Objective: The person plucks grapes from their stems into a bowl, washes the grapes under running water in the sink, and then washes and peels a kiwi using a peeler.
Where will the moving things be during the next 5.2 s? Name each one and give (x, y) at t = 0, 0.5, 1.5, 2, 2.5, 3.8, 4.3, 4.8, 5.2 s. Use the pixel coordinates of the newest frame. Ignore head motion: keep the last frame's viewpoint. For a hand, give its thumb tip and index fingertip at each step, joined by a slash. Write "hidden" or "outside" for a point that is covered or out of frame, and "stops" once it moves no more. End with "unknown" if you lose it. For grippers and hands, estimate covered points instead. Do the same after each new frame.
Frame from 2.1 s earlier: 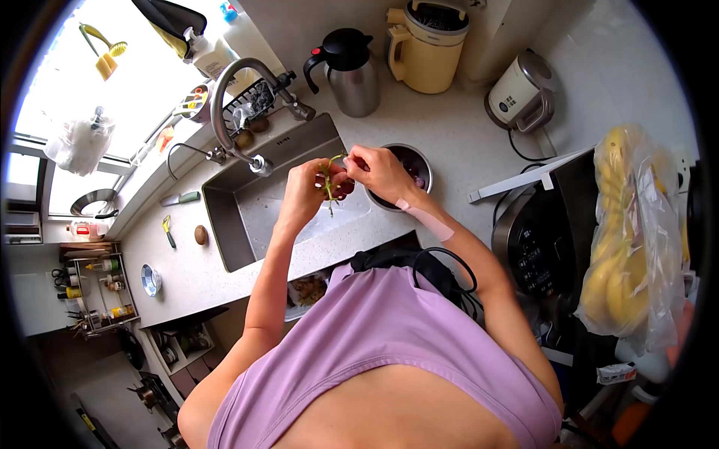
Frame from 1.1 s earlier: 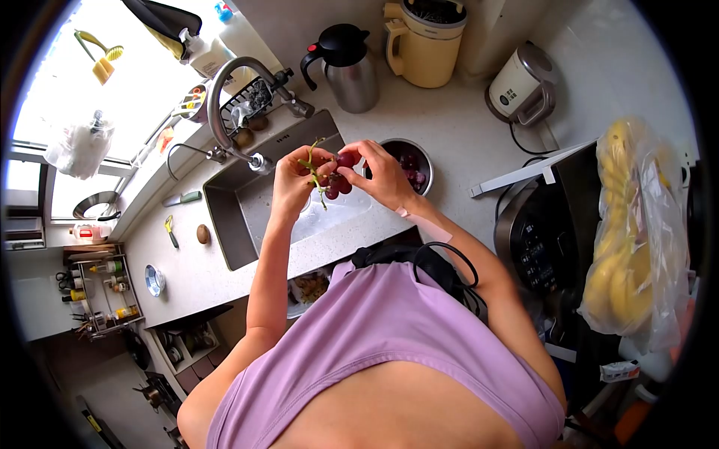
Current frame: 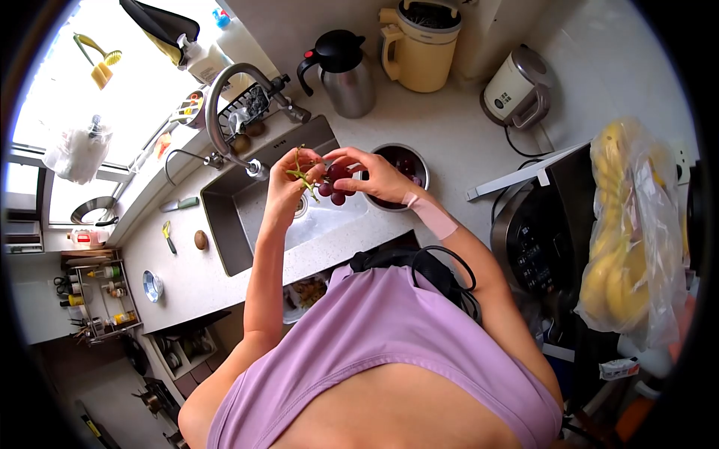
bunch of red grapes on a green stem: (326, 182) (335, 173) (340, 179) (331, 180) (336, 188) (314, 172) (316, 173) (318, 173) (308, 174)
left hand: (323, 165)/(319, 160) (334, 167)/(325, 153) (335, 176)/(336, 157) (331, 179)/(327, 153) (332, 168)/(320, 146) (315, 166)/(318, 167) (316, 169)/(317, 169) (322, 168)/(321, 167) (304, 166)/(306, 167)
right hand: (336, 182)/(330, 168) (342, 172)/(339, 152) (356, 153)/(370, 181) (371, 169)/(377, 161) (346, 165)/(329, 180) (326, 183)/(329, 157) (321, 178)/(330, 166) (353, 155)/(356, 183) (383, 175)/(392, 168)

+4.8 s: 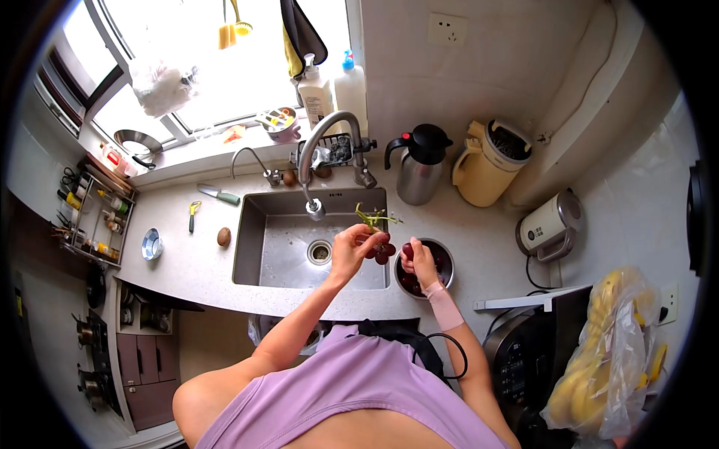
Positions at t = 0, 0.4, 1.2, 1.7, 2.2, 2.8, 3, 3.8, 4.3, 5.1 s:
left hand: (384, 237)/(382, 235) (370, 228)/(369, 230) (378, 237)/(378, 234) (378, 243)/(375, 238) (373, 240)/(371, 240) (388, 247)/(382, 243) (371, 240)/(369, 236) (386, 252)/(384, 239) (383, 247)/(380, 245) (381, 258)/(380, 255)
right hand: (409, 236)/(400, 260) (419, 262)/(429, 259) (386, 253)/(388, 239) (386, 250)/(388, 233) (380, 251)/(384, 235) (404, 235)/(405, 258) (416, 247)/(424, 258) (393, 243)/(387, 238) (392, 249)/(389, 230) (384, 258)/(388, 243)

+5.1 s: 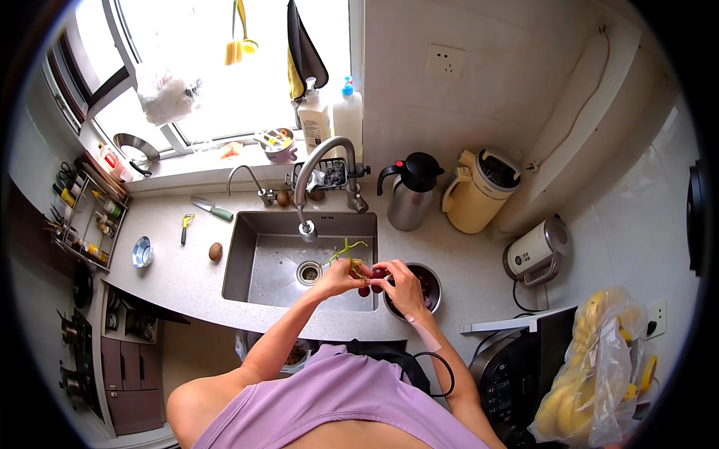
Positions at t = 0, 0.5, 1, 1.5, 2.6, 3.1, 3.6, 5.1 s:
left hand: (370, 282)/(369, 278) (369, 280)/(367, 276) (367, 277)/(363, 272) (370, 274)/(369, 264) (376, 276)/(373, 268) (372, 272)/(370, 263) (373, 267)/(365, 258) (379, 269)/(369, 261)
right hand: (374, 281)/(378, 267) (373, 281)/(381, 268) (373, 278)/(377, 266) (403, 263)/(401, 280) (380, 274)/(382, 265) (399, 265)/(390, 271) (375, 274)/(379, 266) (384, 268)/(371, 264)

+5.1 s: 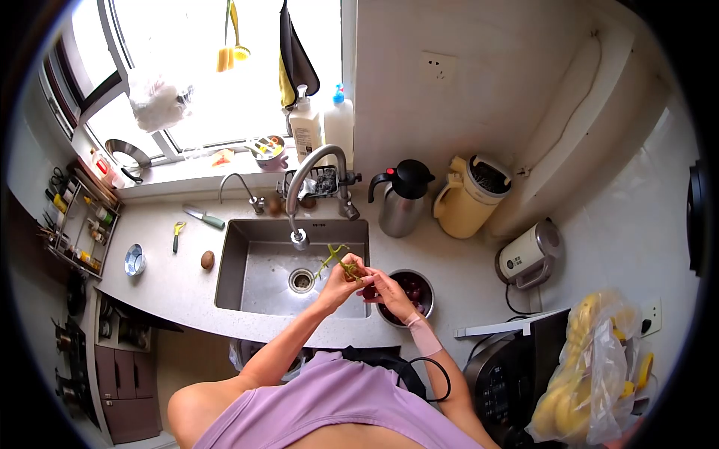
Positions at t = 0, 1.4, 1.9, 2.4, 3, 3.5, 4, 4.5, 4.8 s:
bunch of red grapes on a green stem: (348, 268) (343, 265) (308, 271) (239, 344) hidden hidden hidden hidden hidden
left hand: (372, 276)/(361, 268) (369, 271)/(367, 265) (335, 274)/(330, 269) (264, 341)/(257, 335) (258, 352)/(251, 348) (308, 250)/(312, 247) (299, 243)/(310, 241) (381, 291)/(378, 281) (373, 287)/(373, 276)
right hand: (377, 275)/(364, 272) (374, 279)/(373, 269) (383, 295)/(375, 309) (415, 275)/(412, 272) (346, 198)/(348, 211) (353, 204)/(351, 211) (288, 260)/(294, 244) (411, 268)/(418, 259) (409, 280)/(414, 282)

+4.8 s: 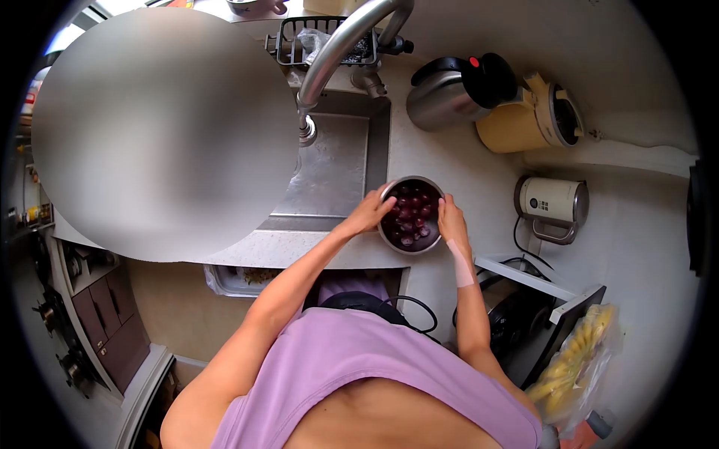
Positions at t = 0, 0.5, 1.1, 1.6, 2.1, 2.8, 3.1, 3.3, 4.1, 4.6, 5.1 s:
round steel bowl of grapes: (412, 214) (288, 141) (301, 136) (309, 155) (317, 149) (315, 150) (301, 153) (309, 153) stops
left hand: (394, 199)/(392, 180) (256, 147)/(257, 139) (268, 145)/(269, 137) (270, 154)/(275, 144) (276, 147)/(281, 138) (277, 149)/(279, 141) (265, 156)/(269, 147) (272, 153)/(272, 144) stops
right hand: (441, 199)/(443, 200) (352, 137)/(351, 128) (355, 163)/(348, 156) (305, 169)/(300, 135) (286, 168)/(278, 145) (294, 162)/(301, 131) (302, 163)/(289, 138) (288, 171)/(280, 144) (307, 172)/(286, 140) stops

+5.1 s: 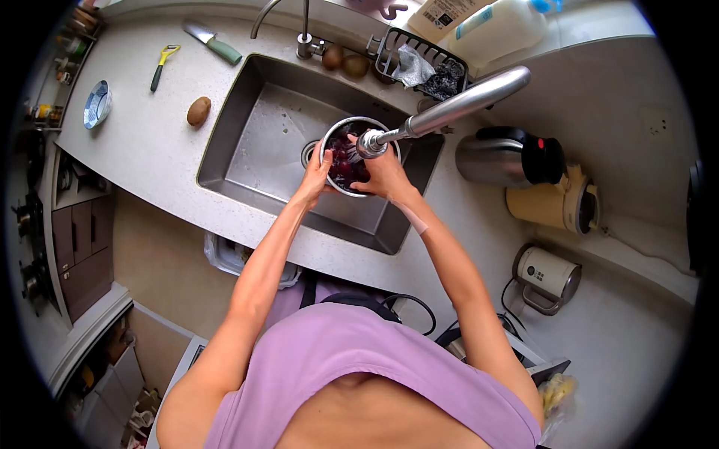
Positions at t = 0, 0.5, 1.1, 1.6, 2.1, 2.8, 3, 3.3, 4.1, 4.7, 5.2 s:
round steel bowl of grapes: (359, 156) (359, 157) (355, 159) (352, 166) (344, 165) (355, 135) (359, 164) (381, 164) (380, 178) (407, 183) (368, 165)
left hand: (330, 147)/(331, 138) (330, 149)/(330, 139) (327, 147)/(328, 139) (349, 135)/(341, 127) (357, 141)/(348, 125) (329, 129)/(323, 115) (330, 154)/(322, 139) (349, 157)/(340, 140) (291, 62)/(295, 39) (361, 144)/(365, 140) (333, 137)/(359, 148)
right hand: (356, 179)/(349, 141) (347, 173)/(336, 145) (349, 165)/(349, 136) (334, 155)/(341, 139) (338, 146)/(343, 138) (410, 191)/(413, 174) (409, 202)/(415, 186) (389, 176)/(384, 171) (397, 196)/(392, 187) (421, 204)/(412, 195) (396, 185)/(386, 180)

